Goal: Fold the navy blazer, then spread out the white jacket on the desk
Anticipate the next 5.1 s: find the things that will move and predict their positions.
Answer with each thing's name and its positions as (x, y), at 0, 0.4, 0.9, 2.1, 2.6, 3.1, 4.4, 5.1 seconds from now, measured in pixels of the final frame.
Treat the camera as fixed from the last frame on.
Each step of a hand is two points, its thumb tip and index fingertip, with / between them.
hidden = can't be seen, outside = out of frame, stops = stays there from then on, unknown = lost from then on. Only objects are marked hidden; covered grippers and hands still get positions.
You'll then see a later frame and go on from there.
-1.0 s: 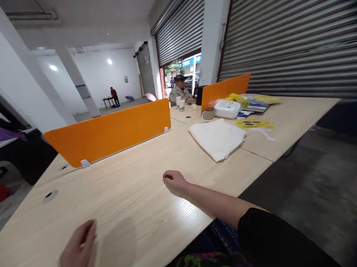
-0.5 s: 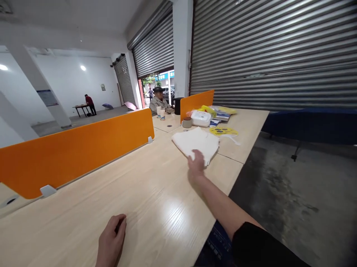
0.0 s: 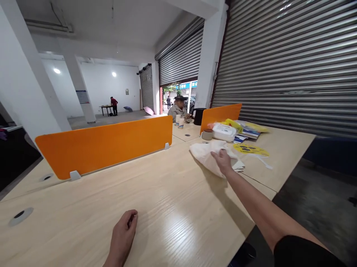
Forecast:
white zip-up jacket: (212, 156) (167, 214) (166, 215) (143, 229) (148, 228) (160, 231) (141, 255) (132, 265)
left hand: (137, 215)/(137, 213) (115, 208)/(114, 203) (145, 226)/(145, 206) (101, 215)/(105, 213) (110, 205)/(107, 199) (101, 213)/(102, 217) (52, 230)/(61, 226) unknown
right hand: (202, 149)/(202, 150) (148, 249)/(145, 241) (144, 264)/(138, 257) (121, 185)/(116, 164) (149, 213)/(147, 215) (181, 170)/(180, 170) (186, 188)/(184, 187) (141, 206)/(132, 186)

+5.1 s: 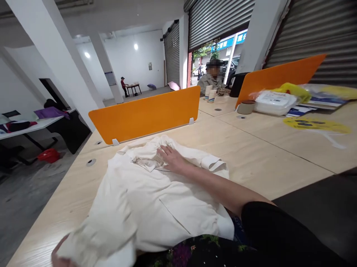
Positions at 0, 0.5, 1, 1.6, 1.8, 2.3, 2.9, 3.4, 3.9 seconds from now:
white zip-up jacket: (159, 197) (155, 187) (169, 180) (173, 184) (173, 184) (162, 179) stops
right hand: (165, 166)/(157, 151) (179, 132)/(176, 132) (236, 138)/(231, 139) (246, 181)/(249, 184) unknown

